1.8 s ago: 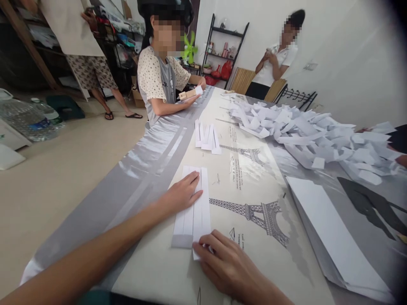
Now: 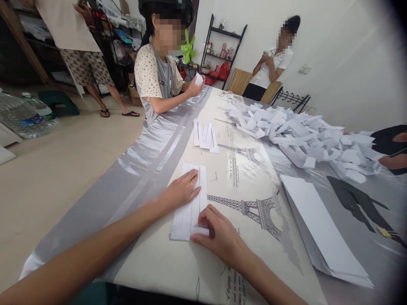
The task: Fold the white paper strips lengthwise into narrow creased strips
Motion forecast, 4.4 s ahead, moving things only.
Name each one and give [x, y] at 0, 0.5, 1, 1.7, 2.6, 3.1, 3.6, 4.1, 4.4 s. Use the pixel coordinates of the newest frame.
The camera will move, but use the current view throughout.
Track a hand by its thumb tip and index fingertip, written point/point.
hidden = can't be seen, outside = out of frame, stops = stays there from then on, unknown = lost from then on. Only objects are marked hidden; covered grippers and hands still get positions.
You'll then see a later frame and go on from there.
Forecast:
folded white paper strip: [199, 203] [200, 202] [200, 202] [200, 203] [199, 203] [201, 202] [199, 202] [216, 188] [220, 180]
left hand: [200, 187]/[202, 176] [206, 194]/[205, 191] [202, 229]/[201, 215] [201, 229]/[199, 213] [199, 231]/[199, 212] [199, 231]/[199, 212] [200, 227]/[200, 211] [211, 219]/[207, 212] [211, 198]/[213, 203]
right hand: [197, 236]/[202, 227] [195, 236]/[212, 225] [195, 236]/[212, 226] [211, 238]/[210, 243] [213, 241]/[205, 235] [195, 262]/[192, 237] [201, 255]/[194, 236] [219, 213]/[220, 223] [222, 200]/[218, 203]

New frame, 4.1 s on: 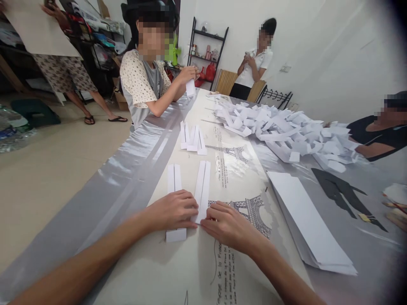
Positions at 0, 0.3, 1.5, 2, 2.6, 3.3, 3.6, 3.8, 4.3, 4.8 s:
folded white paper strip: [202, 193] [203, 186] [213, 184] [216, 149] [205, 140] stops
long white paper strip: [307, 218] [307, 218] [307, 218] [307, 218] [307, 218] [303, 212] [297, 206] [289, 213] [216, 211] [209, 215]
left hand: [199, 227]/[195, 219] [195, 206]/[198, 211] [195, 208]/[195, 209] [182, 192]/[185, 188] [183, 192]/[186, 187] [184, 193]/[188, 185] [182, 194]/[187, 186] [183, 193]/[186, 187] [179, 183]/[180, 188] [191, 203]/[199, 192]
right hand: [206, 220]/[209, 230] [206, 207]/[202, 210] [216, 207]/[211, 212] [217, 167]/[213, 165] [256, 193]/[261, 182] [295, 217]/[289, 223] [293, 215]/[291, 224] [285, 212]/[281, 214] [223, 196]/[227, 208] [212, 210]/[203, 196]

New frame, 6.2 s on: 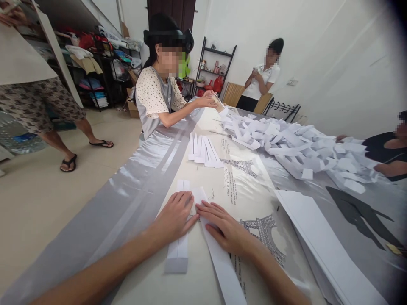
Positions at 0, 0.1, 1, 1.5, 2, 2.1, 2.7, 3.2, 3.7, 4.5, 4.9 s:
long white paper strip: [216, 243] [217, 244] [217, 243] [216, 245] [218, 247] [218, 247] [217, 245] [218, 247] [216, 242] [215, 241] [228, 251]
left hand: [198, 214]/[197, 202] [199, 214]/[197, 201] [206, 218]/[200, 199] [205, 216]/[202, 198] [205, 216]/[208, 198] [205, 216]/[210, 199] [209, 209]/[207, 193] [209, 208]/[207, 192] [208, 207]/[208, 193] [206, 210]/[205, 204] [211, 213]/[211, 217]
right hand: [208, 226]/[195, 211] [208, 226]/[195, 211] [225, 255]/[210, 234] [226, 258]/[210, 234] [227, 258]/[209, 234] [226, 259]/[208, 234] [237, 280]/[219, 252] [237, 242]/[228, 242] [224, 224]/[207, 208] [227, 254]/[223, 248] [221, 226]/[223, 226]

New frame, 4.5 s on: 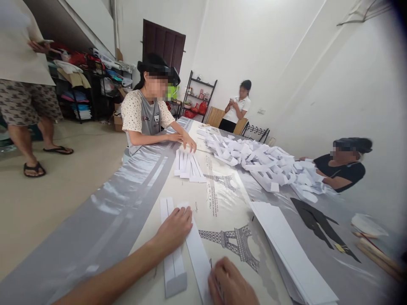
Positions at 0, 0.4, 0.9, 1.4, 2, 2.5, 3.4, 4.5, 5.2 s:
long white paper strip: [198, 252] [209, 259] [205, 250] [201, 243] [193, 196] [207, 235] [197, 250] [202, 251] [204, 248]
left hand: [190, 223]/[189, 218] [194, 226]/[195, 229] [191, 230]/[188, 232] [196, 237]/[190, 241] [176, 199]/[171, 208] [199, 219]/[198, 220] [193, 223]/[196, 220] [178, 216]/[177, 220] [198, 241]/[193, 228]
right hand: [209, 266]/[206, 260] [203, 238]/[206, 237] [209, 241]/[210, 249] [210, 241]/[209, 249] [240, 216]/[237, 216] [207, 225]/[207, 239] [201, 225]/[200, 226] [211, 240]/[200, 249] [202, 221]/[199, 218]

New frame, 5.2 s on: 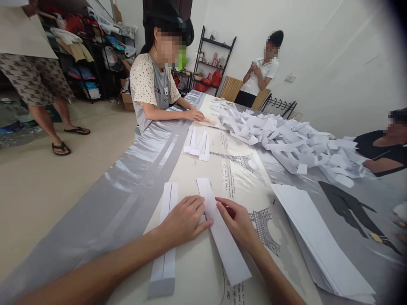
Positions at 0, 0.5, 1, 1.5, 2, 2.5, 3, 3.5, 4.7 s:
left hand: [213, 222]/[208, 208] [212, 223]/[205, 195] [210, 223]/[203, 197] [196, 212]/[208, 195] [200, 211]/[204, 196] [200, 211]/[204, 196] [204, 209]/[206, 192] [215, 216]/[206, 193] [214, 217]/[207, 192]
right hand: [219, 203]/[214, 199] [217, 212]/[212, 202] [211, 219]/[203, 202] [208, 223]/[201, 201] [207, 223]/[201, 203] [207, 224]/[200, 202] [216, 240]/[208, 216] [227, 252]/[217, 225] [226, 245]/[215, 230]

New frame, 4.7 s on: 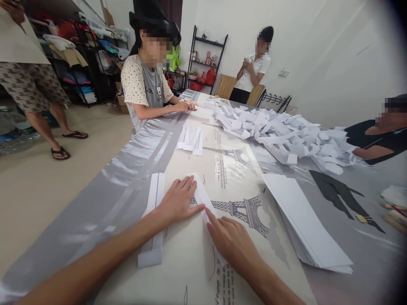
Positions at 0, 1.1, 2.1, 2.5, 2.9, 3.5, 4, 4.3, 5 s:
long white paper strip: [208, 214] [208, 217] [223, 212] [222, 180] [211, 208] [213, 227] [210, 226] [209, 225] [209, 229]
left hand: [205, 205]/[199, 184] [190, 170]/[185, 159] [196, 199]/[197, 204] [195, 186]/[193, 193] [207, 210]/[200, 223] [197, 207]/[198, 197] [194, 204]/[199, 196] [191, 201]/[194, 194] [193, 203]/[194, 194]
right hand: [215, 229]/[205, 216] [239, 263]/[217, 241] [257, 226]/[245, 225] [291, 160]/[285, 158] [210, 191]/[210, 185] [209, 204]/[206, 204] [200, 211]/[192, 195] [198, 215]/[192, 195] [200, 214]/[188, 196]

